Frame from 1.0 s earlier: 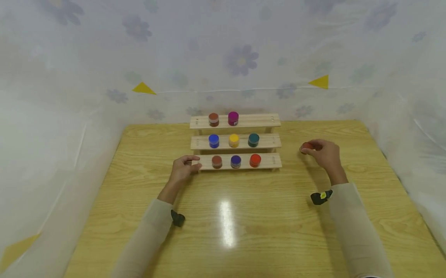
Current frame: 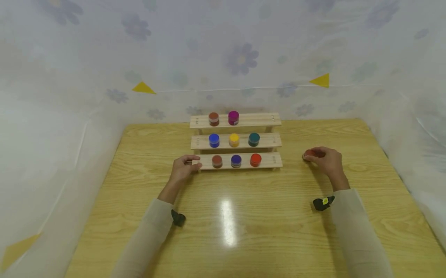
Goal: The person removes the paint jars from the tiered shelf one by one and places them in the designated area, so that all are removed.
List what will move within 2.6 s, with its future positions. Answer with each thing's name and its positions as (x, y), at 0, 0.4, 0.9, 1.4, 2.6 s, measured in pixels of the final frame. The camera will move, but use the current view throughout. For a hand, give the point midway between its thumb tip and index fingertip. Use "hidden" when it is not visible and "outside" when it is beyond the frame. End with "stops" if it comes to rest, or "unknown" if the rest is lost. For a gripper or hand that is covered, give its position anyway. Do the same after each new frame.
right hand: (311, 153) (311, 153) (310, 151) (306, 136) (275, 109)

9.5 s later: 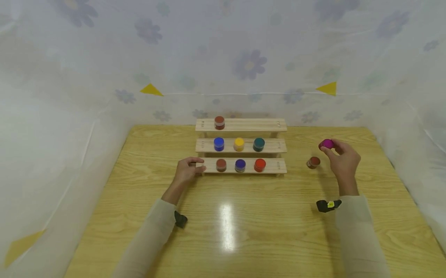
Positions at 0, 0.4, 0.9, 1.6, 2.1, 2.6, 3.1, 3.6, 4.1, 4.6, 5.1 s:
magenta paint jar: (326, 144) (327, 150) (328, 157) (326, 160) (325, 161) (325, 162) (325, 162) (325, 162) (325, 162) (325, 162) hidden
right hand: (331, 142) (332, 147) (332, 153) (330, 158) (329, 160) (329, 160) (333, 159) (339, 149) (334, 136) (321, 127) (304, 118)

